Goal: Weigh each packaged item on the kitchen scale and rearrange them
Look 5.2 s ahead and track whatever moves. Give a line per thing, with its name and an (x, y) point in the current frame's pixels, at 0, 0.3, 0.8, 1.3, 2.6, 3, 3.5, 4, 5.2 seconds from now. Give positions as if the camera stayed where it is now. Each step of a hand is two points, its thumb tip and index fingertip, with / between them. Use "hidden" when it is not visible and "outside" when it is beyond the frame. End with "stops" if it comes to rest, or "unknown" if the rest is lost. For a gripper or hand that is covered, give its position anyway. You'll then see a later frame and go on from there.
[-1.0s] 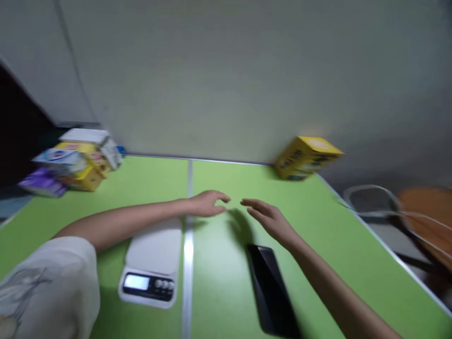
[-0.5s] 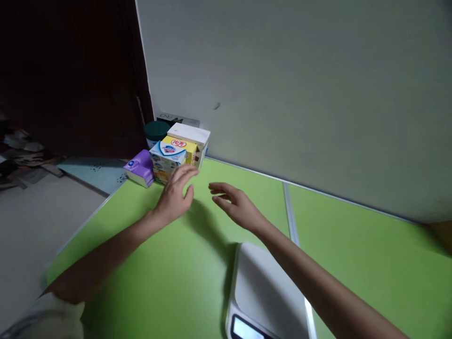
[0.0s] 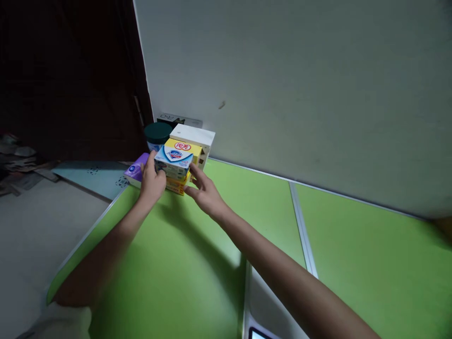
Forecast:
white and blue soap box: (174, 159) (219, 184) (319, 304) (323, 312) outside outside outside outside outside
white and yellow soap box: (175, 176) (175, 176) (175, 176) (175, 176) hidden hidden hidden hidden (187, 178)
left hand: (163, 171)/(158, 148) (206, 212)/(195, 178) outside/(294, 303) (270, 299)/(282, 257) outside outside outside unknown
right hand: (183, 187)/(188, 160) (239, 234)/(237, 185) outside/(350, 324) outside/(364, 321) outside outside outside outside (197, 198)/(197, 174)

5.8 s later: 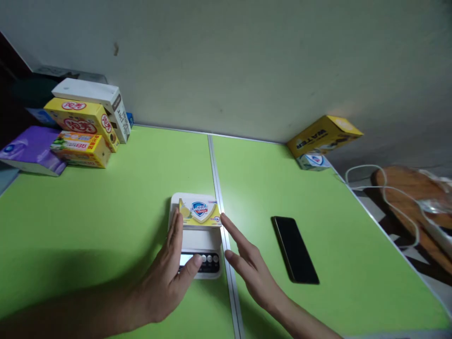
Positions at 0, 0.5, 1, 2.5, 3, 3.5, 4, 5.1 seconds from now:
white and yellow soap box: (200, 212) (199, 214) (198, 215) (332, 153) (328, 150) (321, 155) stops
orange laundry soap pack: (82, 149) (82, 149) (82, 149) (82, 149) (82, 149) (82, 149) (82, 149) (81, 162)
left hand: (198, 255)/(181, 212) (169, 231)/(155, 195) (181, 229)/(184, 190) (324, 161)/(322, 148) (320, 160)/(313, 151) (313, 170)/(308, 164) (200, 175)/(207, 164) (87, 184)/(78, 160)
right hand: (223, 248)/(219, 214) (237, 236)/(236, 207) (217, 231)/(213, 198) (368, 152)/(344, 161) (365, 149)/(340, 160) (373, 167)/(342, 176) (239, 161)/(251, 178) (100, 175)/(96, 152)

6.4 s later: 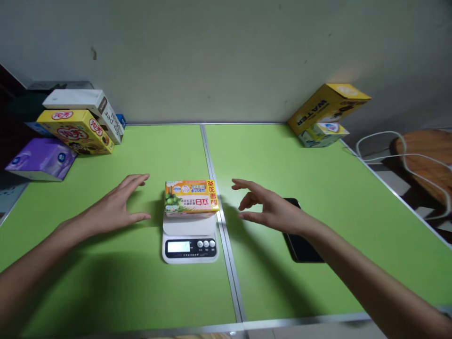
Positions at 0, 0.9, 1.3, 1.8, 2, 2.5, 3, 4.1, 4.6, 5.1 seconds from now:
orange laundry soap pack: (191, 199) (263, 168) (372, 153) (371, 108) (367, 107) (355, 112) stops
yellow cream puff box: (78, 132) (78, 132) (78, 132) (78, 132) (78, 132) (78, 132) (78, 132) (74, 142) (175, 167) (180, 184)
left hand: (151, 213)/(151, 176) (247, 189)/(238, 162) (346, 163)/(336, 146) unknown
right hand: (238, 212)/(228, 180) (289, 192)/(278, 153) (388, 164)/(378, 154) (382, 109)/(378, 113) (376, 115)/(360, 122) (368, 139)/(361, 152) (224, 181)/(212, 185) (90, 146)/(86, 141) (196, 172)/(184, 154) (238, 196)/(235, 152)

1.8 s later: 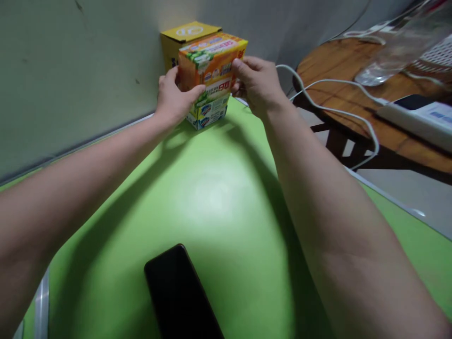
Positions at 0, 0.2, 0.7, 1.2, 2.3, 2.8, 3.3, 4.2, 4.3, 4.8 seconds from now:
orange laundry soap pack: (212, 66) (211, 66) (204, 78) stops
yellow cream puff box: outside outside outside outside outside hidden outside hidden outside (239, 101)
right hand: (223, 63)/(223, 69) (225, 72)/(220, 86) (224, 112)/(227, 131) outside outside unknown

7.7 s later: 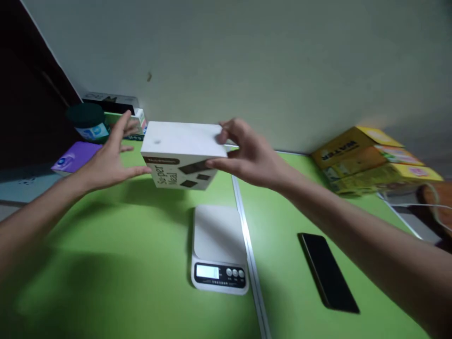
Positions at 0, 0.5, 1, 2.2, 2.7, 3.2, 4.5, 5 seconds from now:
white wafer box: (184, 154) (203, 202) (189, 197) (413, 192) (411, 192) stops
purple tissue pack: (74, 158) (74, 158) (74, 158) (74, 158) (74, 158) (74, 158) (148, 185) (234, 227)
left hand: (153, 169)/(140, 116) (199, 236)/(197, 186) (201, 243)/(209, 205) (382, 213)/(362, 186) (383, 216)/(360, 188) (299, 229)/(302, 214) (140, 205)/(143, 167) (223, 253)/(233, 205)
right hand: (204, 163)/(217, 146) (291, 255)/(285, 185) (272, 255)/(264, 200) (448, 209)/(416, 215) (437, 212)/(418, 214) (312, 231)/(293, 223) (170, 207)/(167, 167) (242, 258)/(241, 198)

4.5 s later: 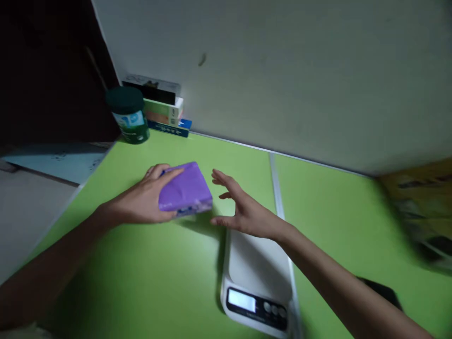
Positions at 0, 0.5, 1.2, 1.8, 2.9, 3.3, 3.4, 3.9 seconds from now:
purple tissue pack: (185, 190) (298, 270) (289, 270) (414, 311) outside outside outside outside
left hand: (174, 212)/(181, 168) (276, 297)/(293, 236) (256, 310)/(267, 220) (344, 316)/(340, 236) outside outside outside (392, 294)/(424, 273)
right hand: (211, 223)/(210, 173) (300, 308)/(310, 233) outside/(369, 260) outside/(451, 267) outside outside outside (439, 308)/(420, 289)

